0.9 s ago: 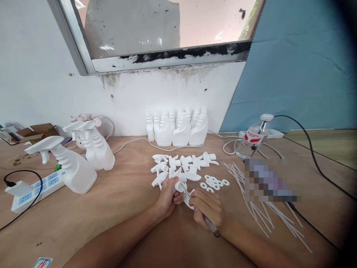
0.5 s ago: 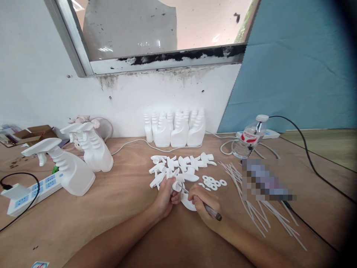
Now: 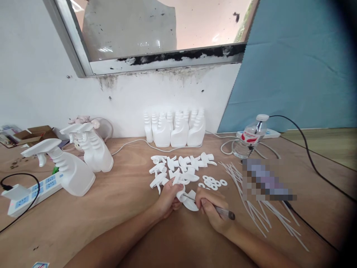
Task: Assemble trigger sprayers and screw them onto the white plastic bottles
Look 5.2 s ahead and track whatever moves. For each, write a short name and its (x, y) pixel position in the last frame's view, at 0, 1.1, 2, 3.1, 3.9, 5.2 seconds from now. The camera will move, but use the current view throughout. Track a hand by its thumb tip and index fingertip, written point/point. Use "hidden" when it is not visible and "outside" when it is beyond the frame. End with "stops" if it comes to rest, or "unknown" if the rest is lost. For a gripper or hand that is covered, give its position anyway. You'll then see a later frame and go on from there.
white trigger sprayer head: (186, 199) (177, 191) (180, 192) (188, 198) (188, 198) hidden
gray pen-shaped hand tool: (219, 211) (202, 208) (205, 218) (215, 198) (226, 187) (206, 155)
white trigger sprayer head: (158, 159) (158, 159) (158, 159) (143, 156) (145, 167) hidden
white ring gasket: (208, 188) (208, 188) (208, 188) (208, 188) (217, 195) (214, 191)
white bottle with trigger sprayer: (103, 153) (103, 153) (103, 153) (103, 153) (103, 153) (182, 196)
left hand: (184, 184)/(179, 186) (173, 178)/(170, 191) (175, 175)/(177, 188) (149, 157)/(145, 156) (141, 150)/(139, 147) (176, 141)/(169, 133)
right hand: (202, 197)/(201, 211) (190, 199)/(181, 199) (189, 205)/(179, 197) (205, 198)/(213, 209) (216, 179)/(214, 187) (183, 154)/(184, 152)

